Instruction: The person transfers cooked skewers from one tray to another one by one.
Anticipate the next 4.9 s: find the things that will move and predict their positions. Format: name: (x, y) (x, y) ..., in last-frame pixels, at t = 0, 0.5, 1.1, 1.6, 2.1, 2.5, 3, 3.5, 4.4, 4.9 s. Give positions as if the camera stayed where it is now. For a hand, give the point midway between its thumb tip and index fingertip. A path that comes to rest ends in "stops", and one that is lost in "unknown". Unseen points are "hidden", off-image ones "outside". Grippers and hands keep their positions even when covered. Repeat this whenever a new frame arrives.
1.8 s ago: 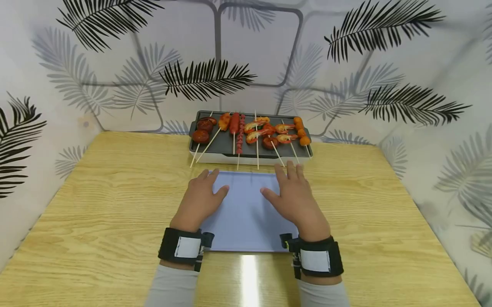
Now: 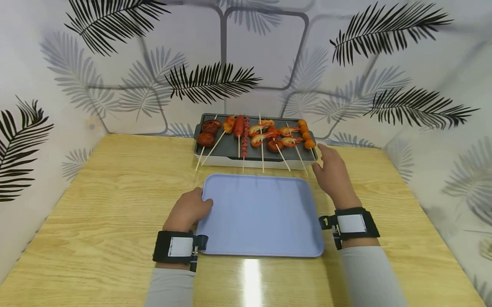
orange meatball skewer: (307, 137) (307, 137) (306, 137) (306, 137) (306, 137) (307, 137) (308, 133) (313, 129) (321, 149) (321, 166)
right hand: (312, 154) (309, 153) (306, 153) (307, 153) (309, 157) (312, 157) (313, 157) (309, 156) (315, 176) (317, 192)

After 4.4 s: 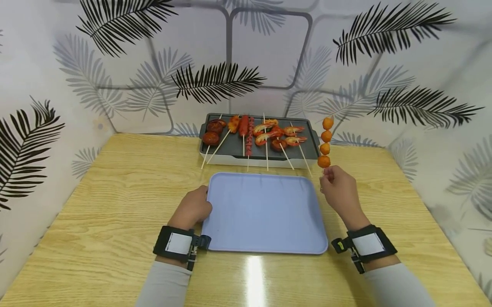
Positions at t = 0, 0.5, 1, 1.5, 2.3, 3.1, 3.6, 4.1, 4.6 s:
orange meatball skewer: (325, 148) (325, 164) (320, 181) (314, 193) (309, 199) (306, 202) stops
right hand: (318, 174) (320, 190) (319, 206) (316, 216) (311, 222) (320, 182) (313, 164) (306, 156) (302, 163)

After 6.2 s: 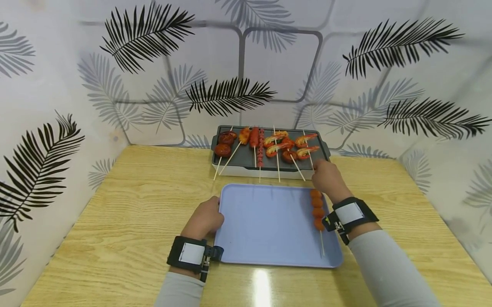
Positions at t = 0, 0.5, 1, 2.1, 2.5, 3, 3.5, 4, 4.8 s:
shrimp skewer: (307, 147) (310, 141) (316, 140) (321, 155) (322, 164) (323, 178) (316, 191) (311, 201) (309, 206)
right hand: (312, 172) (313, 172) (315, 172) (317, 188) (318, 197) (321, 211) (318, 222) (316, 231) (312, 232)

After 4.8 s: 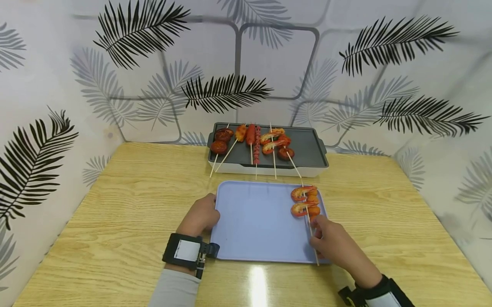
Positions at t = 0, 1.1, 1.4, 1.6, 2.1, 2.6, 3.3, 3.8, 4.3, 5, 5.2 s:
mixed meat and vegetable skewer: (284, 151) (284, 151) (284, 151) (284, 151) (284, 151) (284, 151) (285, 150) (285, 147) (292, 139) (298, 138) (301, 139)
right hand: (307, 229) (300, 198) (298, 191) (298, 182) (294, 167) (293, 159) (290, 163) (290, 167) (291, 168) (293, 171) (294, 172)

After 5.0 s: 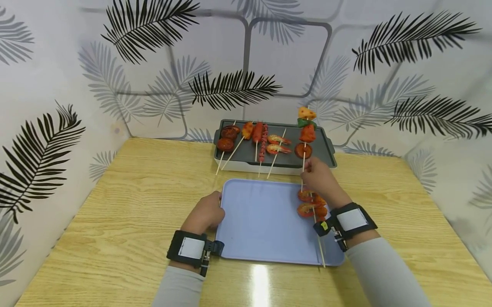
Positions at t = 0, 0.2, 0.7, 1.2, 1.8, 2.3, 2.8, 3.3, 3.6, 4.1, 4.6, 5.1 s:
mixed meat and vegetable skewer: (307, 137) (310, 138) (309, 142) (310, 152) (309, 159) (305, 172) (301, 183) (299, 192) (298, 195) (291, 203) (289, 206) (289, 207)
right hand: (300, 170) (301, 172) (301, 177) (301, 186) (303, 194) (301, 208) (302, 220) (302, 227) (302, 230) (298, 234) (293, 232) (287, 236)

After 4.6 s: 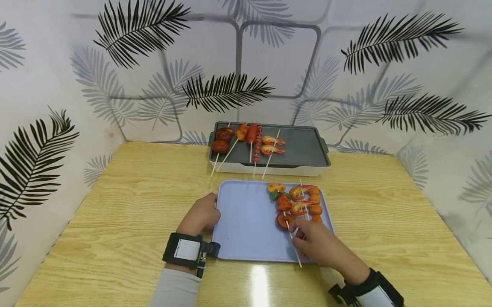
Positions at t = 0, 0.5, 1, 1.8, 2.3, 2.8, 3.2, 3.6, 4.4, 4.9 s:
right hand: (288, 231) (282, 235) (281, 236) (285, 225) (284, 203) (283, 189) (276, 174) (275, 169) (269, 165) (264, 164)

